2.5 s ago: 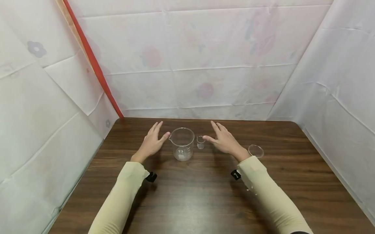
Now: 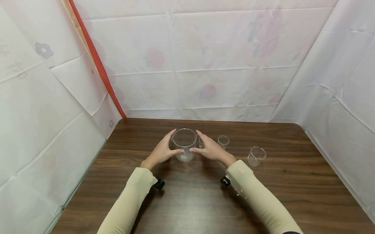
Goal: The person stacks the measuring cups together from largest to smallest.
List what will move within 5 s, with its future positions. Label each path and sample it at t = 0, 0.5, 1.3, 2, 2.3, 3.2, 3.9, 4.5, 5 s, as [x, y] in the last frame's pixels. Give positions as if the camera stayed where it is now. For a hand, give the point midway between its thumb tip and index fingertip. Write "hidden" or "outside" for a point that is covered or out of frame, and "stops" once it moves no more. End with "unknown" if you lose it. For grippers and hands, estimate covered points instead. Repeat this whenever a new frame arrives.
large glass beaker: [185, 145] [185, 145] [185, 145] [185, 145] [186, 145] [193, 151] [200, 160] [204, 167] [205, 171]
left hand: [175, 140] [175, 140] [176, 141] [177, 140] [178, 141] [185, 147] [192, 156] [197, 164] [198, 168]
right hand: [188, 140] [186, 141] [185, 141] [185, 141] [187, 141] [193, 148] [200, 157] [205, 165] [206, 168]

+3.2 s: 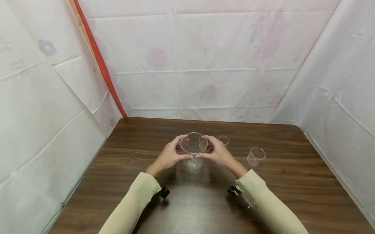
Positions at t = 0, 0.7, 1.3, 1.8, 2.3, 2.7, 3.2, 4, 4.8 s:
large glass beaker: [193, 151] [200, 159] [205, 167] [206, 170] stops
left hand: [186, 146] [193, 156] [197, 163] [198, 167] stops
right hand: [194, 147] [200, 157] [205, 164] [206, 168] [206, 168] [206, 169] [206, 169] [207, 168] [213, 158]

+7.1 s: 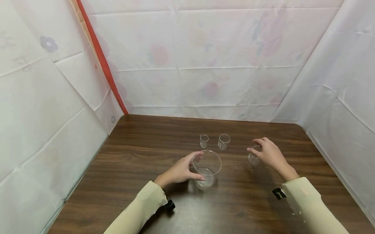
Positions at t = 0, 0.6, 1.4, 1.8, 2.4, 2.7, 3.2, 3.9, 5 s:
medium glass beaker: [256, 156] [256, 156] [256, 155] [255, 155] [256, 155] [255, 155] [255, 155] [255, 151] [253, 145]
right hand: [246, 147] [250, 148] [252, 152] [252, 152] [252, 152] [251, 152] [251, 152] [251, 147] [248, 139]

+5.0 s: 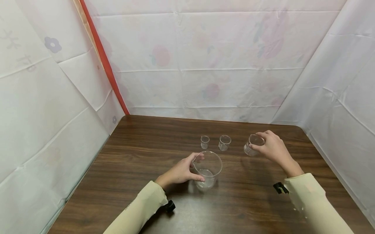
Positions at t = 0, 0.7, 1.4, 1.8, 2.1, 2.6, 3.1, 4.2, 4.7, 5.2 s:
medium glass beaker: [254, 146] [251, 143] [246, 140] [243, 140] [241, 139] [236, 139] [230, 141] [216, 149] [214, 153] [211, 159]
right hand: [249, 140] [245, 139] [240, 135] [237, 135] [235, 135] [230, 135] [223, 137] [209, 147] [207, 151] [204, 157]

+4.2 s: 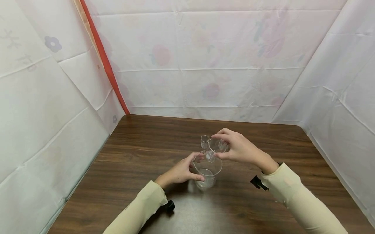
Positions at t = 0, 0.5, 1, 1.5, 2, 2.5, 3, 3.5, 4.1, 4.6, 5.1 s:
medium glass beaker: [216, 149] [214, 152] [211, 158] [208, 162] [207, 166] [205, 168] [205, 171] [205, 173] stops
right hand: [209, 147] [207, 151] [203, 156] [202, 162] [200, 165] [199, 166] [199, 168] stops

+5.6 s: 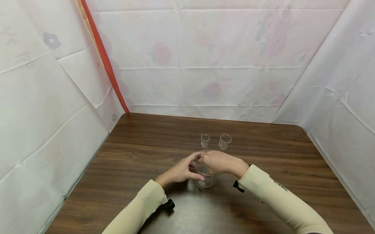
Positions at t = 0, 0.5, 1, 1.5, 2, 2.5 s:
right hand: [197, 170] [196, 170] [195, 169] [195, 168] [194, 164] [196, 161]

